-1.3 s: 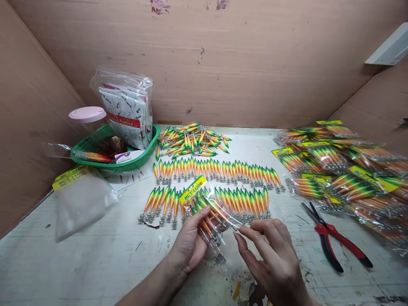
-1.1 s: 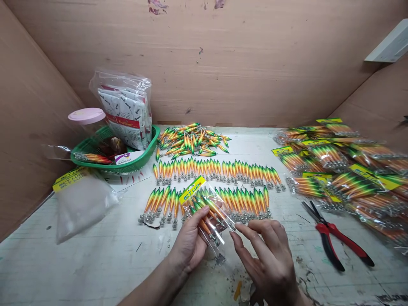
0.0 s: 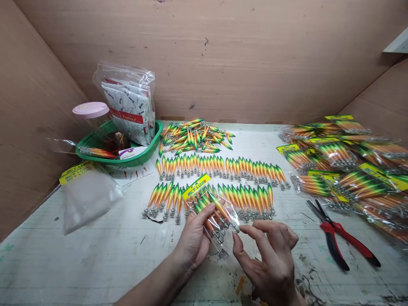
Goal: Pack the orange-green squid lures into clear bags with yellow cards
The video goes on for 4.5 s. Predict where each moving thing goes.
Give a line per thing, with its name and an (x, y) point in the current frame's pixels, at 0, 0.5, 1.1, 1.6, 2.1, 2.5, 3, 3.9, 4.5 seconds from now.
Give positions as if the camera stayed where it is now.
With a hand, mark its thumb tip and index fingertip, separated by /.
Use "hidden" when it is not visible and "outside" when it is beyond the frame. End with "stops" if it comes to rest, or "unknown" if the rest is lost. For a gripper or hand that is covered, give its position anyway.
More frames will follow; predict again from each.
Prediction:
clear bag with yellow card: (210, 212) (209, 212) (211, 212) (211, 213) (216, 215) (217, 213) (219, 215) (216, 212) (217, 212)
orange-green squid lure: hidden hidden hidden hidden hidden hidden (225, 231) (218, 227) (220, 227)
left hand: (214, 204)/(221, 201) (214, 203)/(217, 199) (216, 204)/(215, 204) (216, 204)/(219, 202) (217, 206)/(225, 203) (220, 207)/(227, 201) (220, 208)/(226, 201) (218, 208)/(228, 204) (221, 211)/(226, 201)
right hand: (241, 232)/(243, 231) (239, 234)/(242, 234) (244, 232)/(249, 229) (245, 230)/(244, 225) (251, 239)/(258, 238) (250, 236)/(250, 234) (250, 235)/(251, 230) (238, 251)/(236, 247) (242, 241)/(241, 235)

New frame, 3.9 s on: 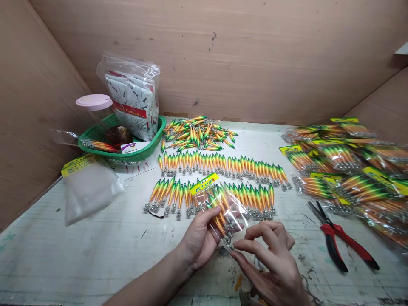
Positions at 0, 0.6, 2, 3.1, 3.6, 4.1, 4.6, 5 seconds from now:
left hand: (220, 205)/(230, 202) (224, 208)/(228, 199) (224, 209)/(226, 198) (223, 208)/(227, 195) (220, 206)/(222, 195) (221, 207)/(226, 197) (217, 204)/(214, 192) (213, 201)/(213, 191)
right hand: (240, 248)/(238, 244) (244, 239)/(243, 233) (243, 237)/(248, 234) (246, 245)/(250, 239) (244, 239)/(247, 235) (246, 238)/(250, 238) (252, 241)/(256, 237) (244, 241)/(245, 234)

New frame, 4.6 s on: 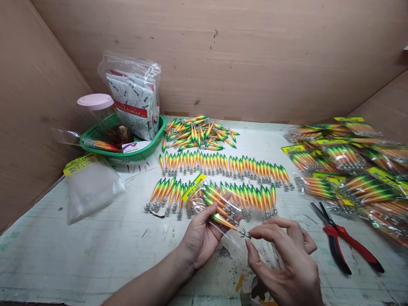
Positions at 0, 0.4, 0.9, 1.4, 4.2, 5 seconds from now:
orange-green squid lure: (224, 222) (219, 222) (220, 217) (234, 231) hidden (229, 228)
left hand: (218, 204)/(215, 192) (214, 201)/(214, 191) (212, 198)/(221, 194) (204, 193)/(213, 188) (214, 201)/(215, 191) (218, 205)/(215, 189)
right hand: (253, 242)/(258, 238) (245, 242)/(246, 235) (245, 239)/(244, 232) (269, 252)/(269, 240) unknown

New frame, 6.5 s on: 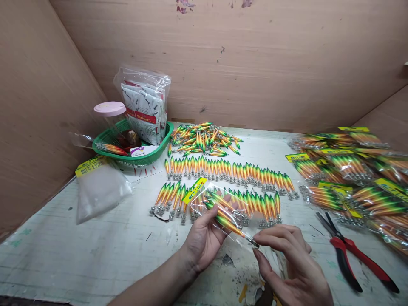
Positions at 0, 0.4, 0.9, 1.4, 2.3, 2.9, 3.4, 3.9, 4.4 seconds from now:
clear bag with yellow card: (217, 210) (216, 210) (217, 210) (218, 210) (220, 210) (224, 214) (225, 214) (222, 211) (222, 211)
left hand: (220, 208)/(219, 197) (217, 206)/(218, 195) (216, 204)/(218, 195) (218, 206)/(220, 196) (217, 204)/(234, 203) (230, 213)/(235, 203) (227, 212)/(238, 207) (221, 208)/(230, 197) (222, 209)/(237, 206)
right hand: (260, 250)/(258, 240) (256, 244)/(250, 236) (253, 248)/(250, 242) (247, 246)/(246, 244) (255, 238)/(251, 226) (251, 242)/(241, 224) (252, 242)/(245, 226) (248, 246)/(241, 234) (252, 246)/(245, 233)

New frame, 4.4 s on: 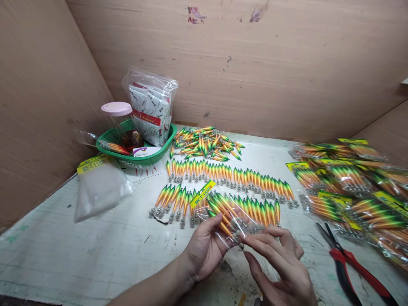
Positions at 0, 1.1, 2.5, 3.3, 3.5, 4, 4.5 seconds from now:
orange-green squid lure: (225, 229) (227, 233) (222, 229) (218, 233) stops
left hand: (223, 214)/(238, 212) (226, 218)/(235, 217) (221, 216)/(234, 207) (220, 211)/(223, 202) (222, 214)/(224, 203) stops
right hand: (253, 253)/(245, 240) (251, 255)/(252, 245) (247, 250)/(251, 241) (254, 242)/(252, 239) (254, 239)/(253, 239) (252, 241)/(253, 235) (253, 238)/(251, 230)

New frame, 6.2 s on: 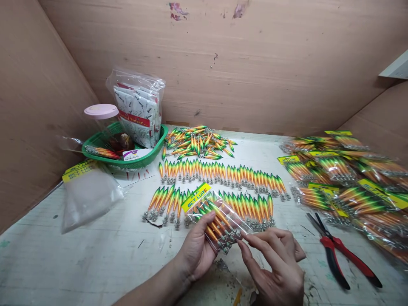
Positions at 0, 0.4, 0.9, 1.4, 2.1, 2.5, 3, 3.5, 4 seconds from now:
clear bag with yellow card: (214, 220) (214, 220) (213, 219) (211, 215) (213, 217) (215, 218) (216, 219) (219, 221) (205, 185)
orange-green squid lure: (270, 206) (270, 206) (270, 206) (270, 206) (290, 214) (245, 241) (233, 221) (233, 219) (214, 180)
left hand: (215, 212)/(216, 203) (216, 212)/(215, 203) (213, 209)/(215, 202) (211, 211)/(210, 200) (213, 210)/(211, 199) (214, 209)/(213, 202) (214, 212)/(221, 207) (222, 216)/(231, 216) (202, 173)/(207, 174)
right hand: (244, 241)/(245, 236) (243, 241)/(244, 239) (258, 239)/(260, 234) (279, 224)/(274, 217) (308, 245)/(301, 230) (265, 275)/(255, 262) (257, 247)/(260, 249) (255, 247)/(248, 245) (220, 184)/(224, 191)

